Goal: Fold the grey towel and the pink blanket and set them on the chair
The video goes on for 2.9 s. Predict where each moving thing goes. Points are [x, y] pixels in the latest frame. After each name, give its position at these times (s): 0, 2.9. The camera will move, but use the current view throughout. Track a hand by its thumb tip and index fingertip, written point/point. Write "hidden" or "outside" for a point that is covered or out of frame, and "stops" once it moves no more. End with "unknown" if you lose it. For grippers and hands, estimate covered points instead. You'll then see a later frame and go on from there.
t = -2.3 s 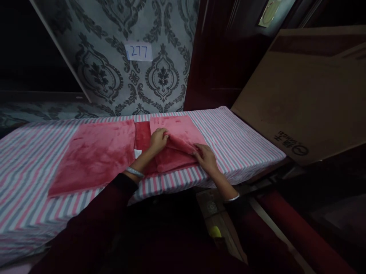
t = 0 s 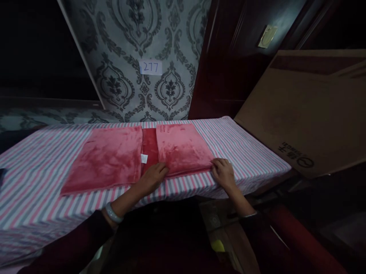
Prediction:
left hand: [162, 172]/[169, 171] [164, 134]/[164, 133]
right hand: [212, 165]/[208, 161] [156, 173]/[153, 162]

